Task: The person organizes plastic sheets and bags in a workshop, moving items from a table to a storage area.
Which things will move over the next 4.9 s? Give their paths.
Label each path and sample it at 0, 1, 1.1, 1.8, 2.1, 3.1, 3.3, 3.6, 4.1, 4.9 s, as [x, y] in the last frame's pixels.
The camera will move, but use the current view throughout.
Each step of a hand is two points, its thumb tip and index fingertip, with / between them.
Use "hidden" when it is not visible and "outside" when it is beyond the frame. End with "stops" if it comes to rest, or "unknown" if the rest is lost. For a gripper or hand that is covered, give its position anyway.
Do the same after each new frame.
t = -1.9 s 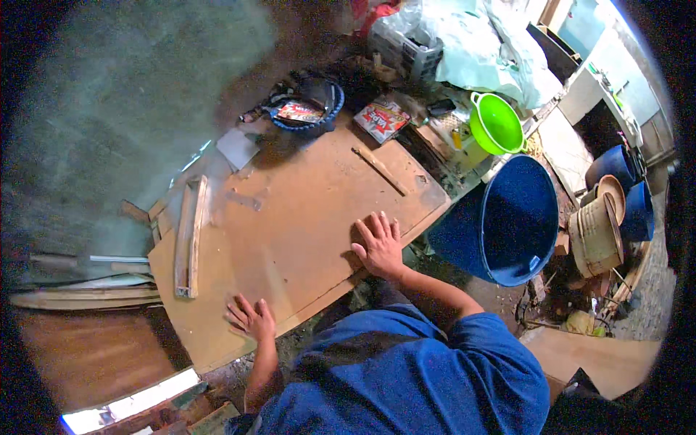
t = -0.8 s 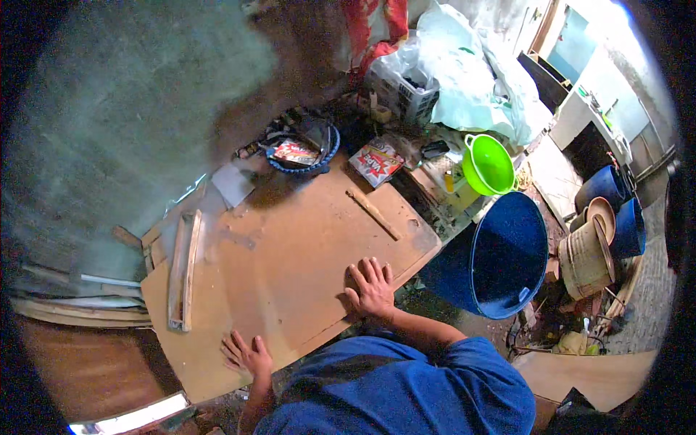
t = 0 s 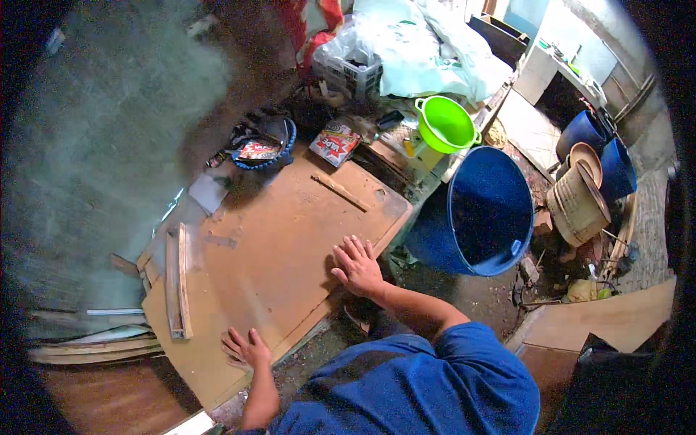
left hand: [253, 332]/[229, 329] [348, 401]/[339, 396] [347, 393]/[338, 391] [435, 339]/[422, 332] [438, 328]/[427, 332] [498, 272]/[486, 273] [502, 275]/[492, 278] [505, 272]/[500, 275] [501, 271]/[503, 272] [512, 294]/[510, 294]
right hand: [337, 271]/[338, 249] [456, 333]/[458, 333] [462, 332]/[461, 332] [508, 358]/[505, 361] [516, 346]/[512, 347] [559, 282]/[561, 284] [559, 266]/[558, 268] [557, 252]/[555, 255] [547, 200]/[545, 201] [488, 70]/[489, 65]

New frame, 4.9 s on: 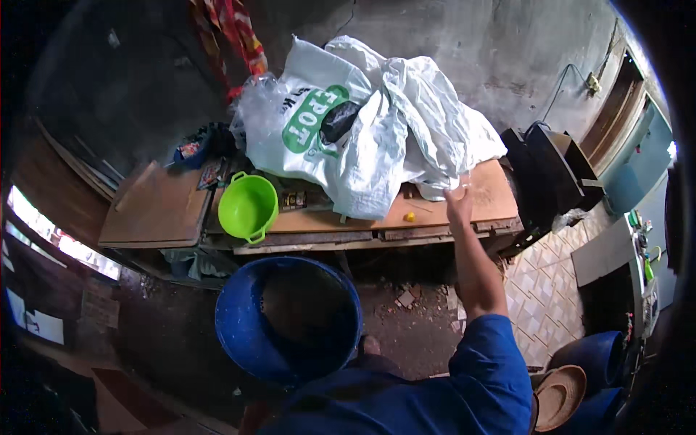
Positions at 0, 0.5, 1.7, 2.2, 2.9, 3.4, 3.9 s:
empty white woven sack: [444, 122] [428, 115] hidden [104, 152] [176, 411] [144, 396] [130, 373]
left hand: [266, 405]/[268, 405] [270, 416]/[271, 416] [301, 428]/[301, 425] outside/[287, 434] outside/[189, 427] [148, 406]/[148, 406] [127, 395]/[126, 393]
right hand: [442, 191]/[462, 187] [445, 165]/[456, 167] unknown

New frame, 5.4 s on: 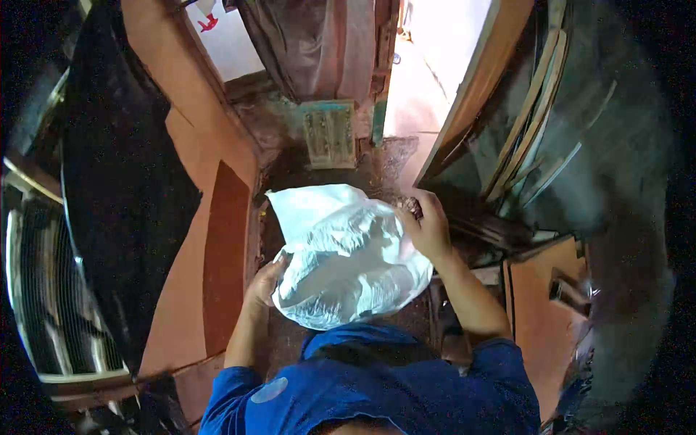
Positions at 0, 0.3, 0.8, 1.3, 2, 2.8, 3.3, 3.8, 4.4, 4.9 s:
empty white woven sack: [346, 259] [337, 246] [305, 256] [299, 240] [328, 298] [365, 212] [397, 187] [367, 153] [302, 115] [264, 139]
plywood door: [481, 92] [481, 92] [481, 92] [523, 116] [608, 204] [567, 263] [486, 310] [486, 310] hidden hidden
left hand: [284, 262]/[302, 256] [269, 254]/[294, 245] [267, 259]/[285, 252] [272, 249]/[294, 236] [297, 287]/[334, 294] [378, 206]/[402, 208] [384, 173]/[401, 171] [357, 153]/[370, 149] [287, 119]/[296, 110] [252, 160]/[255, 152]
right hand: [402, 220]/[404, 203] [397, 257]/[400, 241] [459, 172]/[485, 149] [481, 154]/[506, 135] [513, 333]/[538, 341] [463, 410]/[474, 430] [403, 402]/[403, 412] [443, 272]/[461, 279] [454, 144]/[463, 131] [401, 86]/[402, 76]

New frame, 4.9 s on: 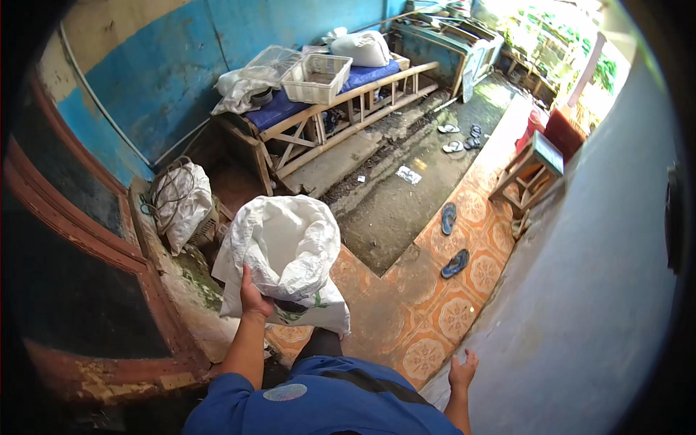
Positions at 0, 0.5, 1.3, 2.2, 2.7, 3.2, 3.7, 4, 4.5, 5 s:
empty white woven sack: [283, 259] [260, 253] [390, 162] [408, 79] [407, 101] [405, 97] [405, 86] [400, 85] [399, 81] [399, 70]
left hand: [245, 263]/[261, 255] [232, 242]/[245, 237] [362, 154]/[374, 163] [275, 96]/[276, 104] [270, 98]/[266, 109] [268, 98]/[261, 109] [273, 92]/[269, 94] [283, 91]/[281, 91] [307, 102]/[297, 104] [318, 96]/[314, 105]
right hand: [453, 358]/[467, 349] [421, 294]/[430, 287] [421, 174]/[410, 177] [437, 94]/[436, 98] [425, 103]/[421, 107] [428, 100]/[423, 104] [433, 93]/[429, 98] [424, 90]/[423, 94] [421, 92]/[421, 94] [422, 74]/[422, 78]

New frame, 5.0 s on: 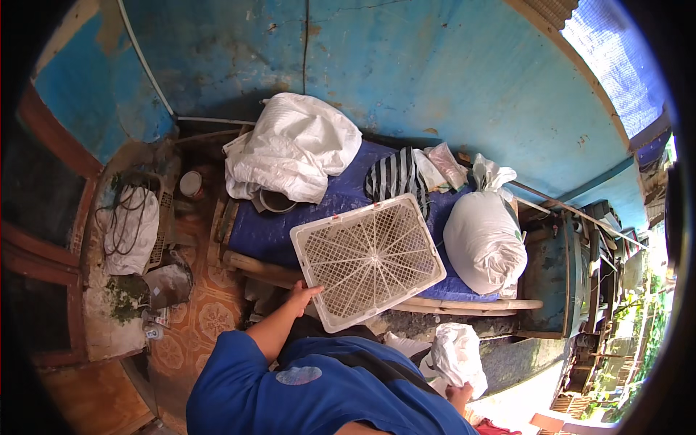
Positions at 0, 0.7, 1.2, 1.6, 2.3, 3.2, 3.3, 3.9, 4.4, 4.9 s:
empty white woven sack: [451, 357] [459, 339] [435, 316] [448, 307] [463, 332] [298, 47] [294, 60] [276, 158] stops
white plastic crate with lid: [369, 261] [360, 246] [203, 203] [123, 214] stops
left hand: [323, 286]/[314, 283] [307, 278]/[305, 272] [189, 270]/[188, 261] [134, 262]/[135, 263] [125, 246]/[136, 252] [187, 294]/[204, 301] [189, 299]/[206, 307] [192, 288]/[204, 295] [211, 290]/[215, 296] [235, 307]/[234, 311]
right hand: [463, 379]/[461, 378] [444, 370]/[447, 370] [432, 303]/[434, 305] [435, 285]/[438, 286] [526, 356]/[524, 349] [393, 66]/[385, 53] [368, 92]/[367, 78] [336, 211]/[344, 212] [361, 236]/[373, 232] [482, 279]/[495, 288]

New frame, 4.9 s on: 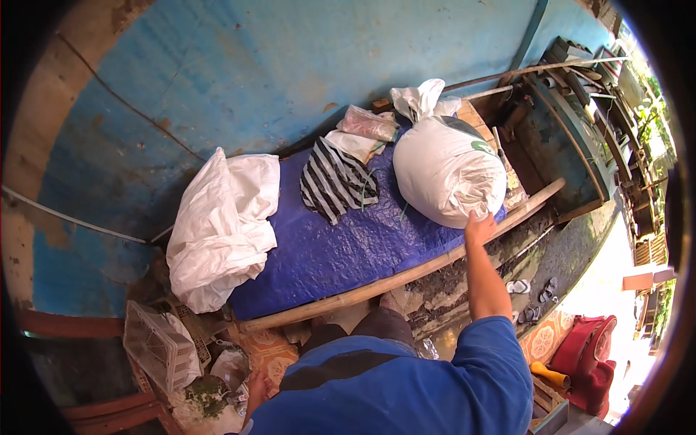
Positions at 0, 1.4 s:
full tied white sack: [449, 170] [427, 182]
left hand: [261, 366]/[264, 369] [269, 393]/[270, 394]
right hand: [470, 212]/[492, 211] [445, 241]/[453, 246]

